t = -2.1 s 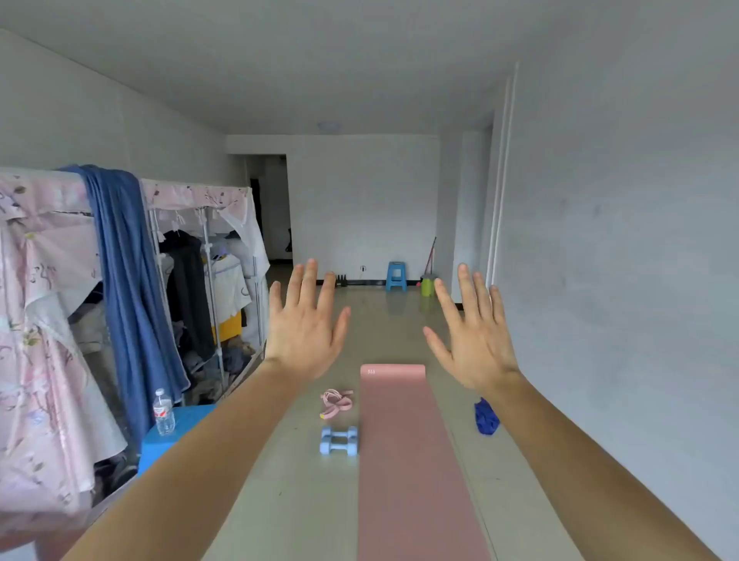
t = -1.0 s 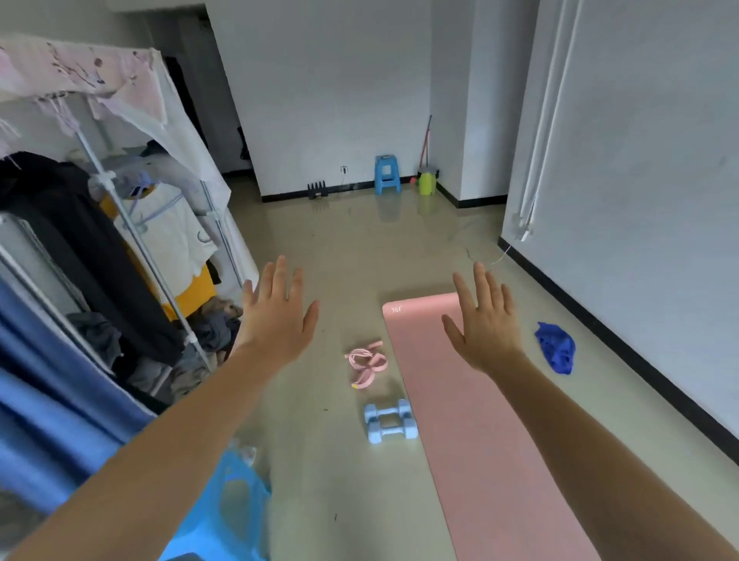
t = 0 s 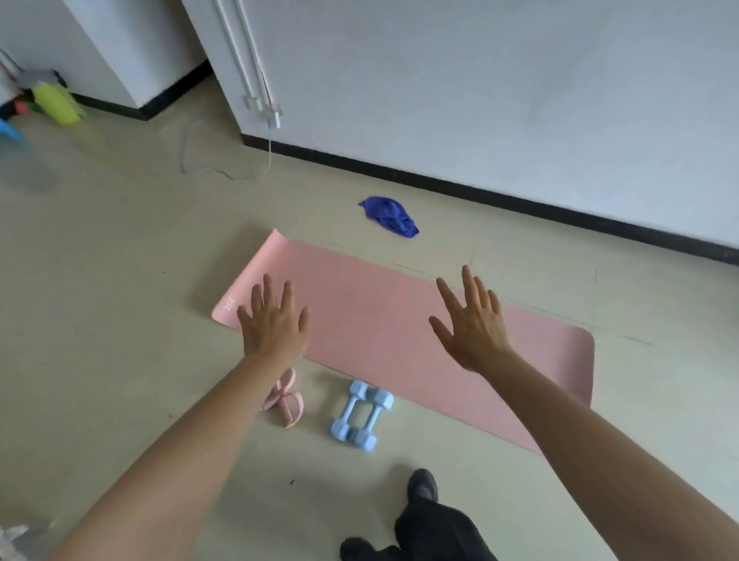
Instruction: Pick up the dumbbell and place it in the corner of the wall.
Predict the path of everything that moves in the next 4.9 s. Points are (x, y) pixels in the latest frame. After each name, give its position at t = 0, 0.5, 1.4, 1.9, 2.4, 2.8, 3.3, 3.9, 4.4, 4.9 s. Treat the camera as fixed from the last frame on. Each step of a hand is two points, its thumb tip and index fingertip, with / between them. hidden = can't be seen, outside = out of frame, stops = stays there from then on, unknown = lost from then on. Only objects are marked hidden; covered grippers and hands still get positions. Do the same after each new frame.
light blue dumbbell: (349, 409) (349, 409) (347, 408) (345, 378) (392, 212) outside outside outside outside outside
light blue dumbbell: (373, 419) (373, 419) (375, 420) (393, 404) (518, 299) outside outside outside outside outside
left hand: (303, 310)/(286, 285) (355, 336)/(349, 319) (353, 408)/(352, 406) (356, 376)/(354, 375) (428, 195)/(414, 205) outside outside outside outside outside
right hand: (434, 316)/(445, 277) (413, 355)/(431, 334) (370, 415)/(373, 417) (384, 393)/(386, 399) (508, 266)/(502, 287) outside outside outside outside outside

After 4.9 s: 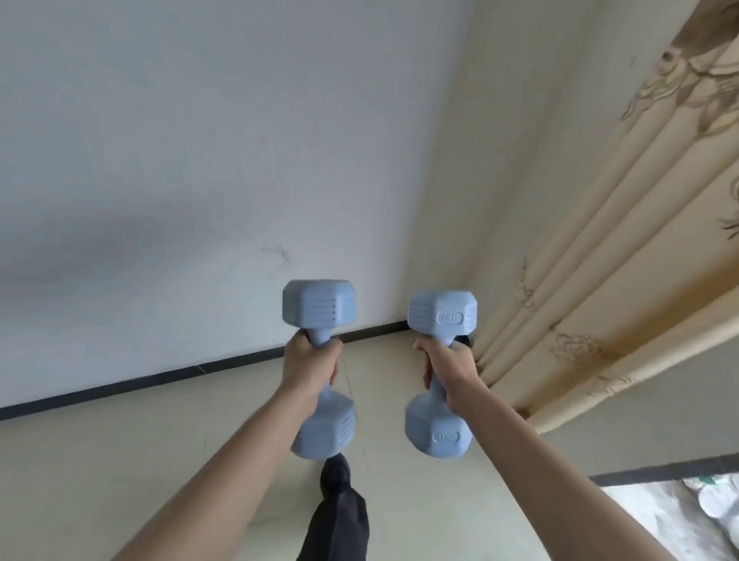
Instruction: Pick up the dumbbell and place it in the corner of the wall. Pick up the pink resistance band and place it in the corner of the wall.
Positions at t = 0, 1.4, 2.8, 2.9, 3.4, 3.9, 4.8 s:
light blue dumbbell: (321, 367) (354, 383) (362, 356) (362, 356) (362, 356) (362, 356) hidden
light blue dumbbell: (440, 372) (391, 379) (382, 354) (382, 354) (382, 354) (382, 354) hidden
left hand: (333, 353)/(329, 355) (360, 381)/(356, 379) (356, 351)/(348, 344) (355, 343)/(346, 334) (330, 183)/(315, 163) (205, 126)/(141, 79) unknown
right hand: (418, 350)/(426, 358) (384, 382)/(386, 379) (384, 345)/(389, 333) (382, 336)/(388, 323) (369, 189)/(378, 163) (305, 94)/(307, 40) unknown

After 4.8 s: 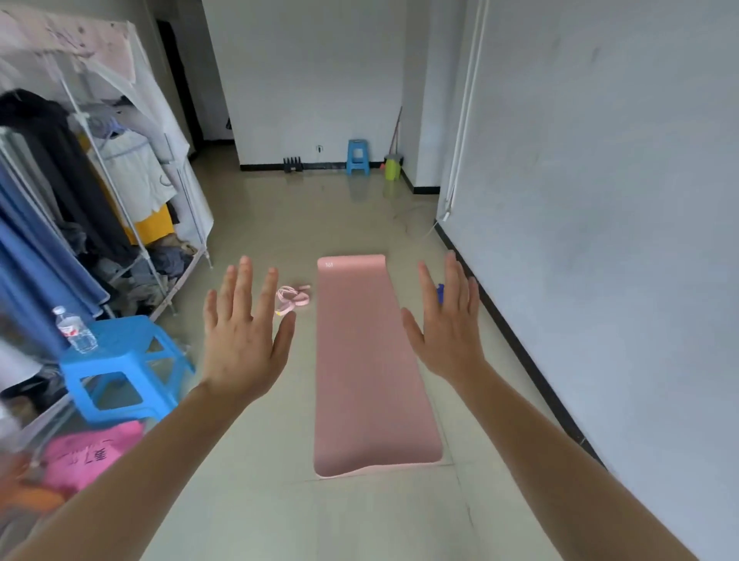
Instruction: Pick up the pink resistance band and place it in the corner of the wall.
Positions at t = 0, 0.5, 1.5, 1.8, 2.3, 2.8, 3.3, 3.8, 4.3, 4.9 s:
pink resistance band: (292, 298) (292, 298) (292, 298) (292, 298) (292, 298) (292, 298) (292, 298) (291, 293) (321, 213) (304, 153)
left hand: (287, 315)/(269, 276) (236, 270)/(228, 252) (217, 184)/(216, 179) (253, 183)/(254, 183) (280, 184)/(284, 183) (294, 248)/(297, 249) (279, 298)/(288, 294) (280, 287)/(284, 288) (309, 209)/(314, 204) (301, 145)/(304, 141)
right hand: (408, 309)/(425, 267) (315, 271)/(323, 240) (264, 197)/(270, 180) (290, 198)/(299, 186) (305, 194)/(315, 187) (297, 262)/(310, 260) (286, 303)/(298, 302) (283, 298)/(294, 299) (315, 220)/(325, 219) (289, 164)/(295, 160)

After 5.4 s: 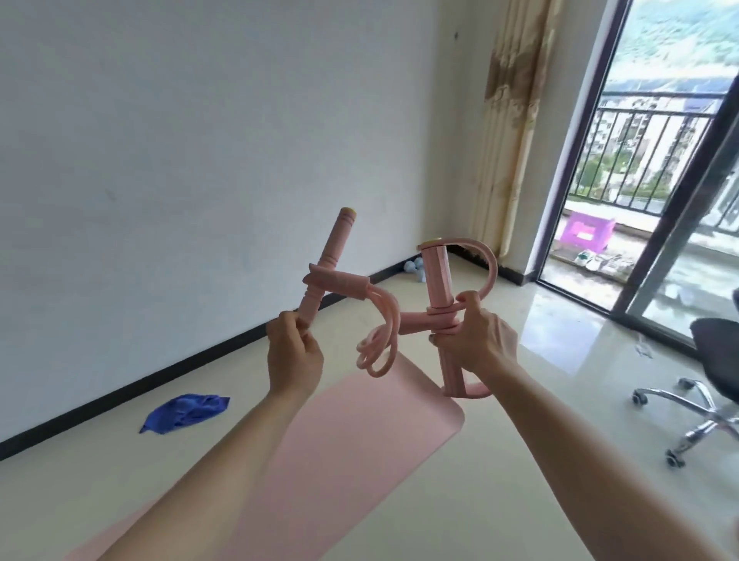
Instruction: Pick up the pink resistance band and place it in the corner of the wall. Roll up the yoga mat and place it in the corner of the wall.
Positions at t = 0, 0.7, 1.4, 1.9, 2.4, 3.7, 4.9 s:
pink resistance band: (393, 315) (477, 236) (471, 188) (433, 175) (407, 213) (399, 286) (429, 150)
left hand: (304, 333)/(303, 328) (430, 240)/(416, 243) (435, 186)/(432, 199) (407, 180)/(404, 189) (390, 205)/(391, 212) (398, 285)/(396, 287) (382, 107)/(374, 99)
right hand: (437, 329)/(460, 296) (499, 249)/(510, 233) (494, 196)/(502, 188) (451, 178)/(450, 175) (420, 204)/(419, 204) (411, 272)/(409, 269) (398, 107)/(396, 100)

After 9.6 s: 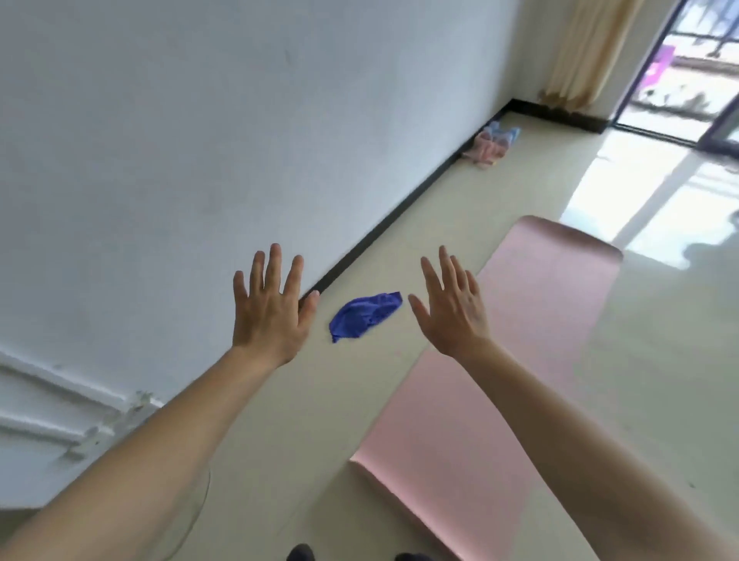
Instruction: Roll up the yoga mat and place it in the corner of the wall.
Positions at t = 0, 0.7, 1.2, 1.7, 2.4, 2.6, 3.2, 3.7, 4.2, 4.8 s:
pink yoga mat: (491, 387) (491, 387) (442, 458) (444, 460) (436, 458) (433, 463) (437, 457) (436, 457) stops
left hand: (309, 292)/(292, 264) (414, 446)/(419, 420) (399, 527)/(406, 502) (416, 504)/(406, 484) (413, 489)/(406, 478) (420, 484)/(408, 478) (423, 470)/(412, 463) (424, 457)/(418, 453) (433, 451)/(423, 447) (408, 466)/(424, 442)
right hand: (412, 297)/(427, 262) (459, 489)/(486, 477) (419, 530)/(434, 519) (434, 500)/(438, 508) (434, 489)/(437, 501) (438, 485)/(441, 499) (445, 477)/(445, 489) (444, 472)/(445, 486) (437, 482)/(454, 477) (440, 469)/(452, 464)

